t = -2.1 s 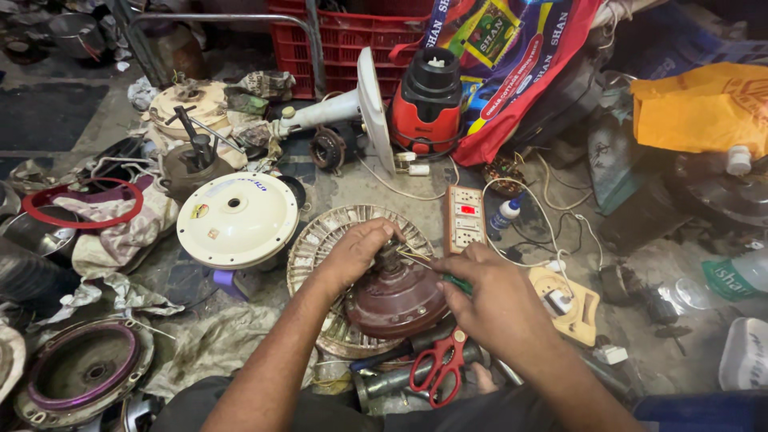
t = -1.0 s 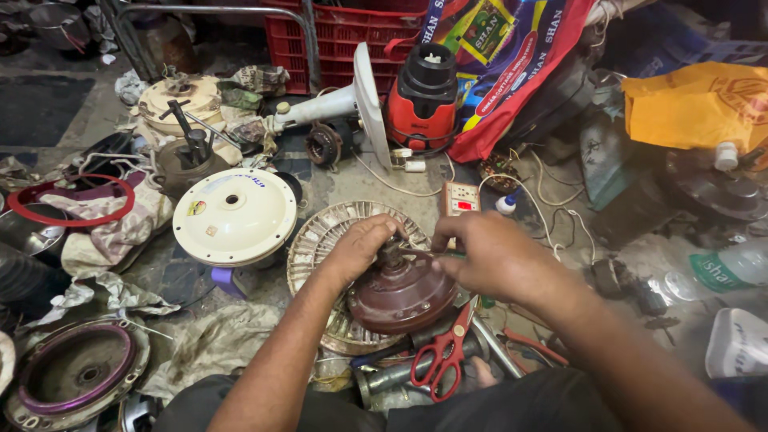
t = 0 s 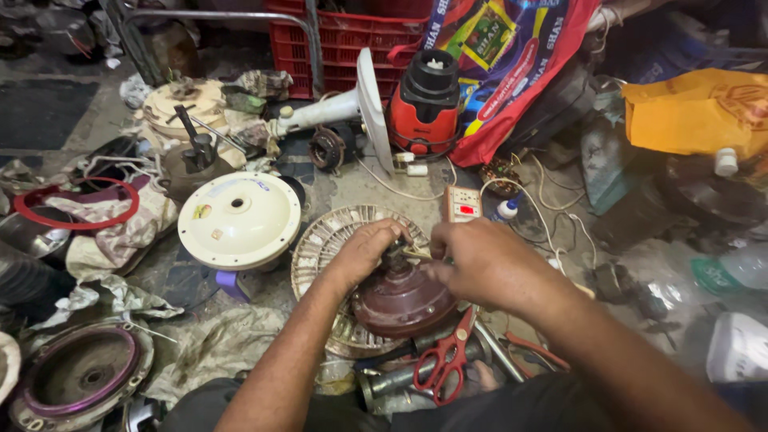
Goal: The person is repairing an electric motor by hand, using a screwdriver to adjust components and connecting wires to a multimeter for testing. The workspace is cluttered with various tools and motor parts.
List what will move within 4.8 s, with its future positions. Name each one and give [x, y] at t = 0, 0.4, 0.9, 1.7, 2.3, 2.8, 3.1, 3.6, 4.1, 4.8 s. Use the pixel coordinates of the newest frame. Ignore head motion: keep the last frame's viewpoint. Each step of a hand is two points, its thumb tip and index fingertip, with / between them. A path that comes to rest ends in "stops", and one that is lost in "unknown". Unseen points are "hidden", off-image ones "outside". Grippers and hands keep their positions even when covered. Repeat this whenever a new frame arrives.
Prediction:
green-handled screwdriver: [437, 259] [423, 258] [431, 259] [429, 259] [424, 258] [434, 262] [459, 261] [492, 262] [493, 296] [493, 296]
left hand: [395, 230]/[408, 242] [396, 230]/[408, 243] [397, 231]/[408, 244] [396, 230]/[408, 244] [397, 231]/[409, 243] [398, 233]/[409, 238] [404, 239]/[392, 242] [393, 236]/[391, 234] stops
right hand: [434, 269]/[436, 256] [432, 268]/[436, 259] [433, 275]/[434, 256] [433, 266]/[436, 258] [431, 263]/[436, 260] [438, 274]/[440, 248] [436, 263]/[436, 242] [470, 254]/[467, 248] [442, 273]/[446, 269] [457, 247]/[465, 250]

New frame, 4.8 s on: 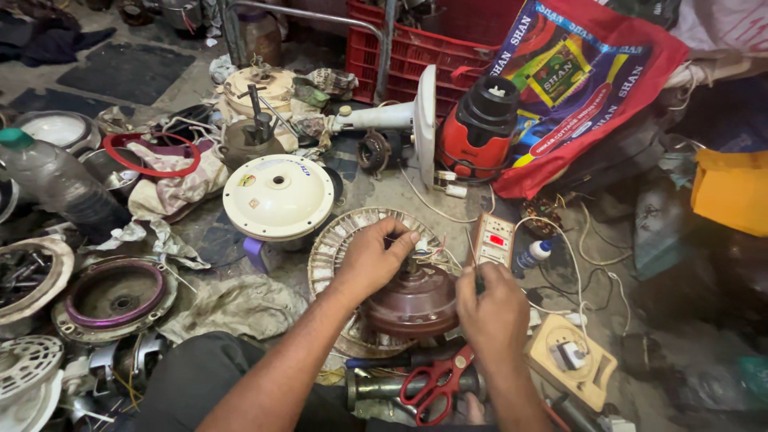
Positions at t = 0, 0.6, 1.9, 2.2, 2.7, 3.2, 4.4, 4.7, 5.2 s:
right hand: [469, 270]/[478, 276] [457, 273]/[451, 254] [461, 249]/[459, 239] [470, 250]/[463, 242] [468, 255]/[455, 254] [435, 264]/[426, 261] [432, 255]/[436, 241] [425, 258]/[430, 246] [418, 270]/[425, 258]

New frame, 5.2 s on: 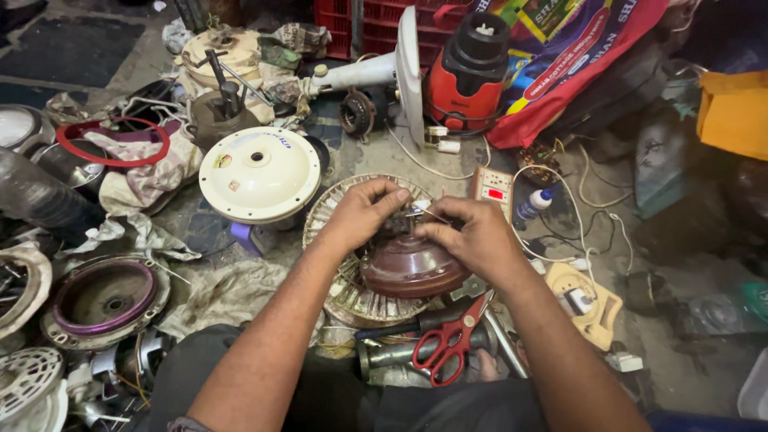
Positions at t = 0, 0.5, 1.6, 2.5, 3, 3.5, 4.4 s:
right hand: [422, 233]/[428, 220] [424, 228]/[424, 219] [423, 225]/[435, 217] [427, 226]/[431, 212] [466, 191]/[465, 168] [453, 205]/[455, 197] [500, 193]/[495, 198]

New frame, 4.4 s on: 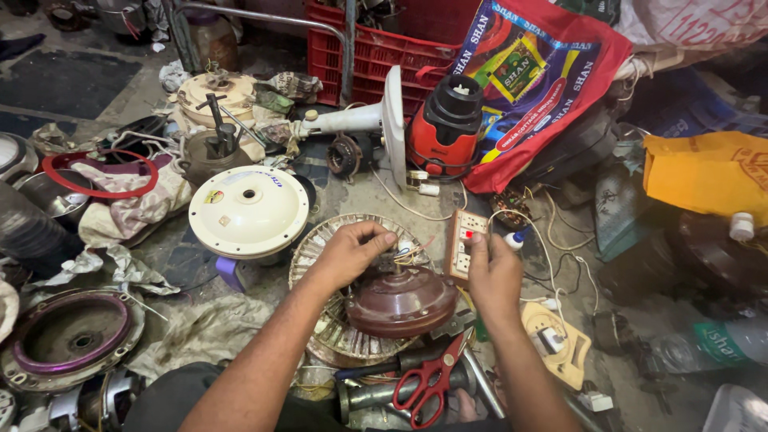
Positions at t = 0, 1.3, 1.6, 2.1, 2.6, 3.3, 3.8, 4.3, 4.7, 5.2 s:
left hand: [392, 238]/[390, 244] [419, 251]/[414, 245] [418, 250]/[416, 245] [419, 250]/[416, 245] [420, 250]/[417, 245] [419, 250]/[415, 243] [423, 254]/[414, 242] [426, 268]/[412, 238] [426, 265]/[412, 235] [405, 271]/[411, 229]
right hand: [476, 237]/[471, 242] [443, 234]/[439, 243] [451, 228]/[447, 225] [443, 241]/[447, 235] [451, 236]/[439, 234] [440, 238]/[437, 242] [438, 240]/[436, 240] [425, 246]/[427, 244] [418, 238]/[421, 236] [400, 257]/[399, 247]

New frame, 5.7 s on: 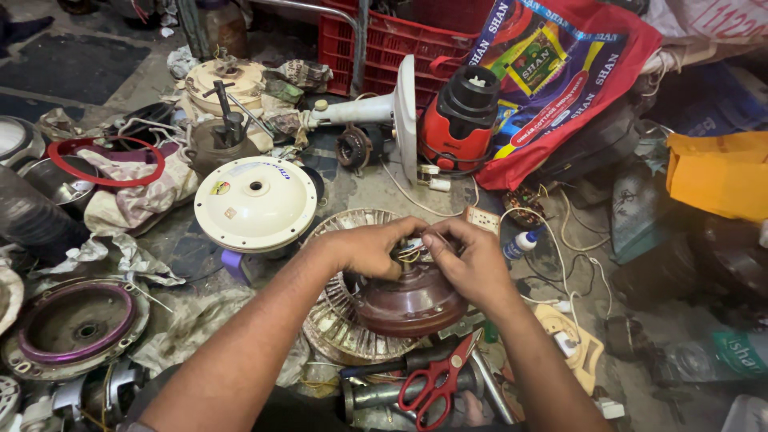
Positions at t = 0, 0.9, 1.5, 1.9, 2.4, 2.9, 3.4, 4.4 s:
left hand: [398, 276]/[429, 230] [412, 251]/[429, 231] [415, 248]/[428, 227] [409, 246]/[427, 222] [413, 237]/[429, 226] [412, 230]/[427, 225] [409, 232]/[422, 228] [405, 230]/[425, 225]

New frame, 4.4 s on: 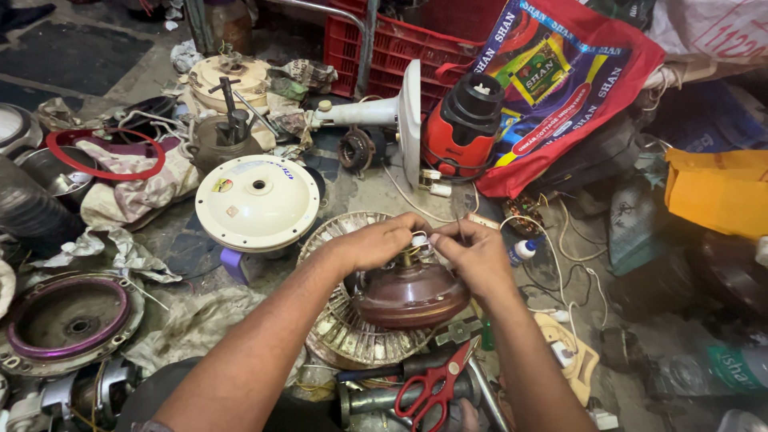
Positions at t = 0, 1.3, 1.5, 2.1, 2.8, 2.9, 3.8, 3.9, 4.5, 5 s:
maroon ceiling fan motor with wires: [409, 290] [409, 291] [409, 291] [410, 292] [406, 290] [406, 293] [404, 294] [405, 292] [401, 289] [398, 279]
left hand: [407, 235]/[427, 231] [408, 235]/[429, 230] [408, 237]/[429, 232] [419, 248]/[430, 230] [413, 243]/[433, 234] [413, 240]/[432, 234] [413, 234]/[431, 235] [414, 232]/[431, 234] [411, 228]/[402, 227] [397, 214]/[397, 225]
right hand: [434, 241]/[434, 238] [434, 248]/[439, 239] [438, 234]/[444, 227] [431, 262]/[437, 261] [429, 242]/[435, 243] [426, 250]/[432, 247] [421, 272]/[420, 262] [421, 271]/[420, 263] [428, 264]/[429, 254] [423, 245]/[421, 239]

